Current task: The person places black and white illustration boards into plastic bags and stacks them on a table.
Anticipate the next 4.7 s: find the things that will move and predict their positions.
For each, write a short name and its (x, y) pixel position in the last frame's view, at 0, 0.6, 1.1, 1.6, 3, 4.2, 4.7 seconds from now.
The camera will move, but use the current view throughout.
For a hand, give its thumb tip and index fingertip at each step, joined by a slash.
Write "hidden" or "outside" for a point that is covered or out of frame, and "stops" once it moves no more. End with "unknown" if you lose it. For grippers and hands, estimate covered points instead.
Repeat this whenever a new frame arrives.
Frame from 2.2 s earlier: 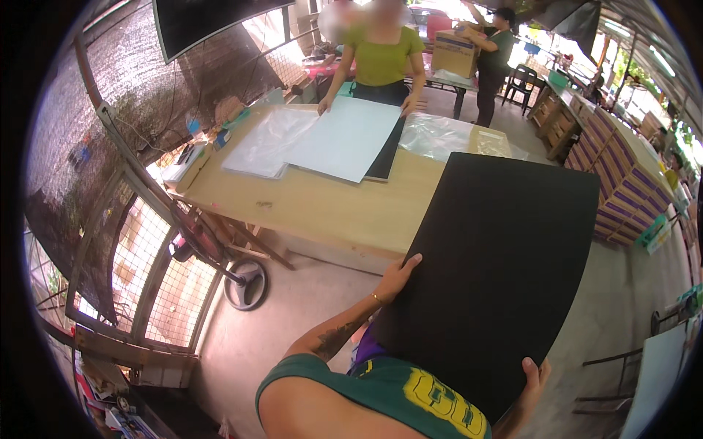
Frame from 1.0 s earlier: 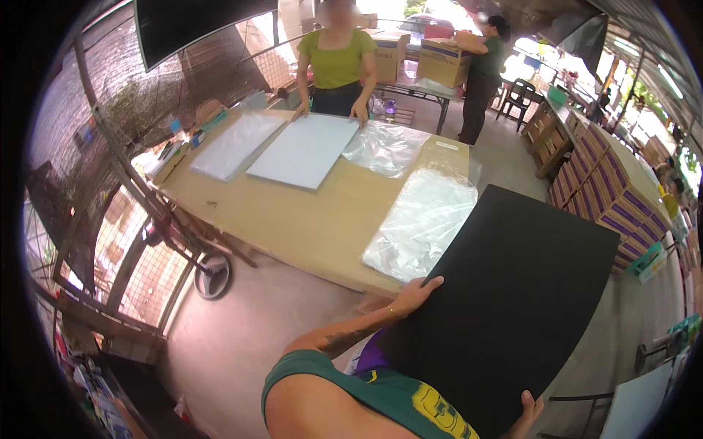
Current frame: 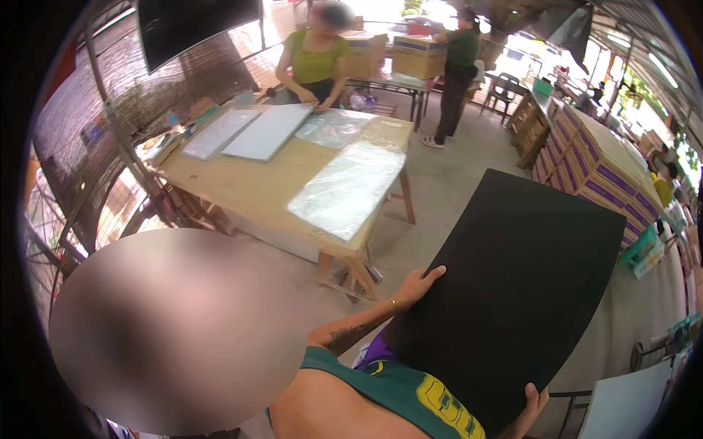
stack of black and white illustration boards: (513, 294) (568, 270) (597, 252) (634, 254) (675, 250) (694, 264) (699, 267)
left hand: (442, 268)/(441, 277) (515, 247)/(510, 260) (546, 238)/(542, 249) (597, 238)/(593, 246) (660, 238)/(657, 244) (690, 251)/(688, 253) (695, 256)/(691, 257)
right hand: (529, 381)/(537, 368) (590, 331)/(590, 327) (617, 312)/(611, 310) (645, 305)/(640, 305) (682, 273)/(679, 275) (693, 285)/(692, 287) unknown

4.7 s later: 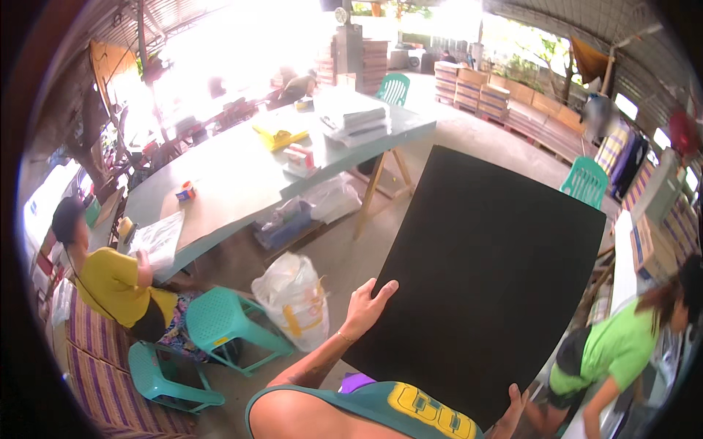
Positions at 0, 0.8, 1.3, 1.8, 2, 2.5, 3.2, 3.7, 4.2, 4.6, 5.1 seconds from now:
stack of black and white illustration boards: (483, 280) (483, 133) (479, 111) (459, 94) (449, 87) (416, 79) (363, 70) (336, 67) (318, 63) (311, 63) (303, 63)
bunch of clear plastic bags: hidden hidden hidden hidden hidden hidden (393, 69) (364, 68) hidden hidden hidden
left hand: (393, 282)/(378, 295) (447, 138)/(442, 147) (455, 114)/(452, 123) (442, 97)/(439, 104) (434, 90)/(431, 96) (406, 84)/(405, 89) (360, 75)/(362, 77) (334, 69)/(334, 72) (312, 64)/(311, 67) (304, 64)/(302, 67) (296, 65)/(294, 68)
right hand: (511, 385)/(512, 372) (525, 175)/(524, 179) (512, 134)/(511, 139) (489, 109)/(488, 113) (477, 99)/(476, 103) (441, 83)/(439, 86) (384, 71)/(382, 74) (355, 69)/(353, 71) (337, 67)/(335, 69) (328, 67)/(327, 70) (318, 63)/(317, 66)

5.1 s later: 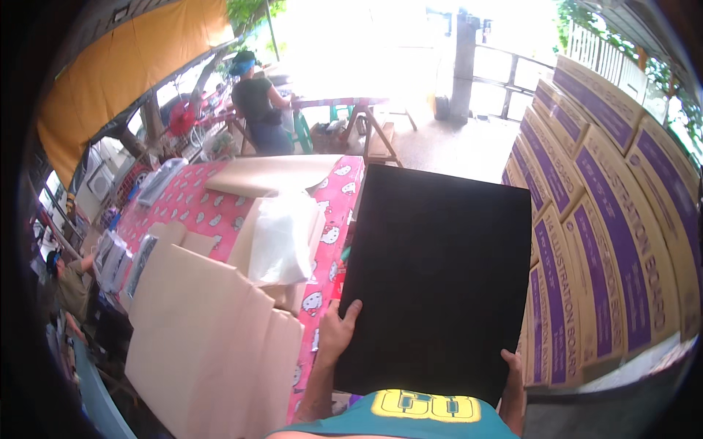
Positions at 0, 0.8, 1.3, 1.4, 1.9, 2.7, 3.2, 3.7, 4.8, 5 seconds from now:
stack of black and white illustration boards: (437, 280) (445, 130) (447, 102) (447, 100) (435, 78) (419, 64) (409, 60) (409, 64) (381, 62) (378, 63)
bunch of clear plastic bags: hidden hidden hidden hidden (475, 90) (461, 77) (445, 69) hidden hidden hidden
left hand: (358, 301)/(347, 300) (402, 140)/(399, 149) (416, 104)/(413, 112) (417, 102)/(414, 109) (411, 81)/(409, 85) (410, 72)/(408, 75) (402, 68)/(400, 71) (399, 71)/(399, 75) (388, 68)/(388, 71) (388, 67)/(387, 71)
right hand: (505, 352)/(498, 342) (494, 161)/(490, 166) (485, 119)/(482, 124) (481, 114)/(479, 119) (461, 87)/(459, 92) (437, 65)/(436, 70) (427, 60)/(425, 64) (426, 60)/(425, 64) (386, 55)/(386, 59) (378, 56)/(378, 60)

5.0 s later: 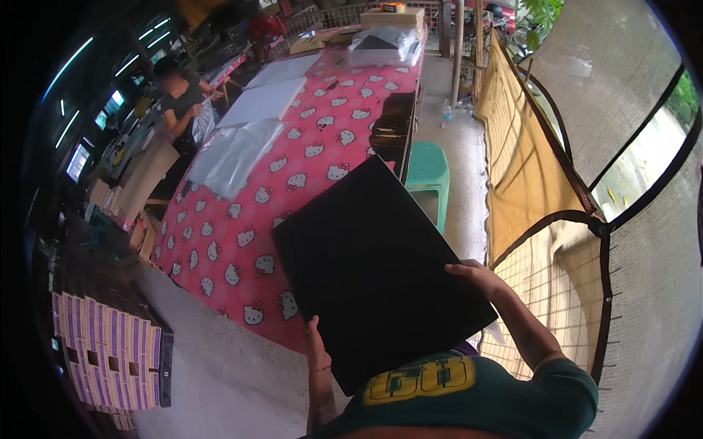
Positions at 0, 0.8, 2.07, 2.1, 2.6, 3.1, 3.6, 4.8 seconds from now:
stack of black and white illustration boards: (376, 274) (359, 144) (351, 131) (353, 129) (356, 127) (358, 121) (357, 115) (363, 128)
bunch of clear plastic bags: hidden (424, 166) (426, 207) (429, 209) (471, 240) (469, 221) (445, 87) (350, 98)
green plastic stool: (426, 170) (426, 170) (430, 165) (433, 166) (457, 190) (451, 168) stops
left hand: (315, 315)/(321, 312) (314, 209)/(318, 209) (332, 160)/(337, 172) (333, 159)/(338, 170) (335, 160)/(340, 169) (342, 154)/(346, 167) (348, 155)/(350, 166) (347, 164)/(340, 173)
right hand: (448, 265)/(448, 271) (404, 107)/(393, 122) (439, 184)/(434, 194) (444, 184)/(439, 194) (477, 213)/(468, 223) (464, 212)/(464, 218) (458, 56)/(447, 55) (400, 72)/(395, 77)

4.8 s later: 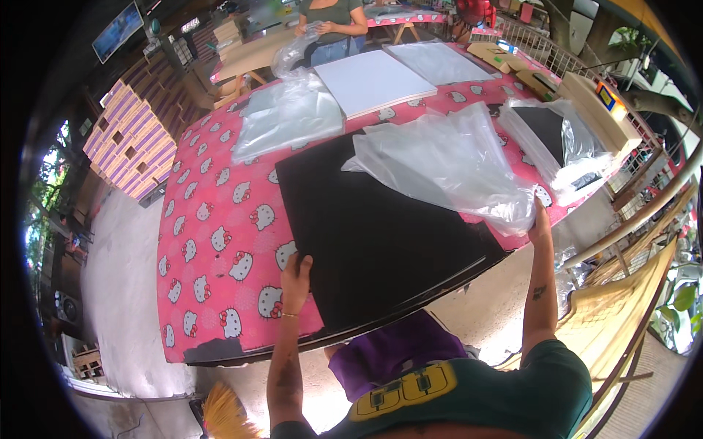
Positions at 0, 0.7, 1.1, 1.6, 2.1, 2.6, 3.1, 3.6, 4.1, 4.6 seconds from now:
stack of black and white illustration boards: (379, 236) (383, 232) (379, 229) (356, 216) stops
bunch of clear plastic bags: (450, 165) (461, 175) (461, 178) (465, 178) (455, 162) (482, 170) stops
single clear plastic bag: hidden hidden hidden hidden (382, 212) (348, 276) (354, 287) (337, 327) (372, 281) (339, 292)
left hand: (309, 257)/(304, 253) (320, 257)/(292, 243) (313, 245)/(291, 237) (414, 229)/(398, 204) (318, 199)/(319, 195) (286, 235)/(278, 228) (296, 298)/(299, 296) (249, 339)/(222, 323) (305, 336)/(309, 317) (263, 362)/(260, 368)
right hand: (537, 195)/(529, 193) (533, 187)/(534, 185) (530, 189)/(533, 190) (513, 161)/(508, 155) (494, 180)/(494, 165) (381, 239)/(366, 200) (391, 263)/(372, 254) (427, 284)/(411, 272) (419, 223)/(416, 202) (459, 265)/(469, 247)

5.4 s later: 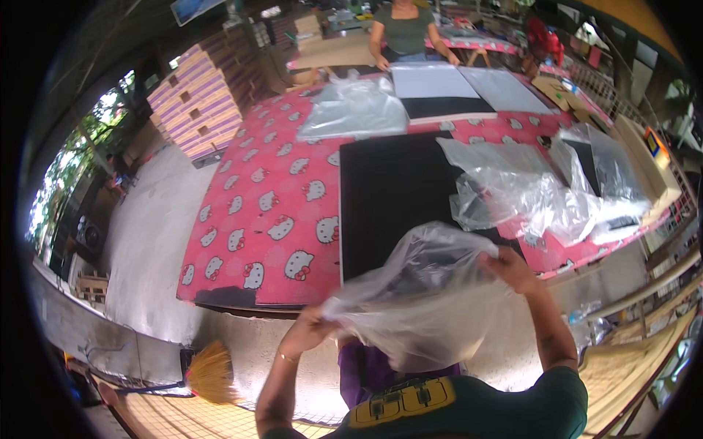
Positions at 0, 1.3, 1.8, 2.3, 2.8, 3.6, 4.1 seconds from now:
single clear plastic bag: (423, 299) (473, 311) (464, 278) (414, 292) (413, 303) (421, 309) (431, 213)
single black and white illustration board: hidden hidden hidden hidden (435, 222) (432, 235) (417, 227)
left hand: (347, 327)/(351, 314) (320, 327)/(329, 319) (302, 302)/(310, 293) (287, 287)/(288, 275) (319, 309)/(313, 292) (295, 321)/(293, 307) (225, 234)/(221, 209)
right hand: (489, 255)/(489, 254) (540, 254)/(521, 247) (546, 256)/(532, 263) (529, 301)/(512, 300) (499, 304)/(503, 279) (512, 297)/(513, 279) (585, 181)/(568, 154)

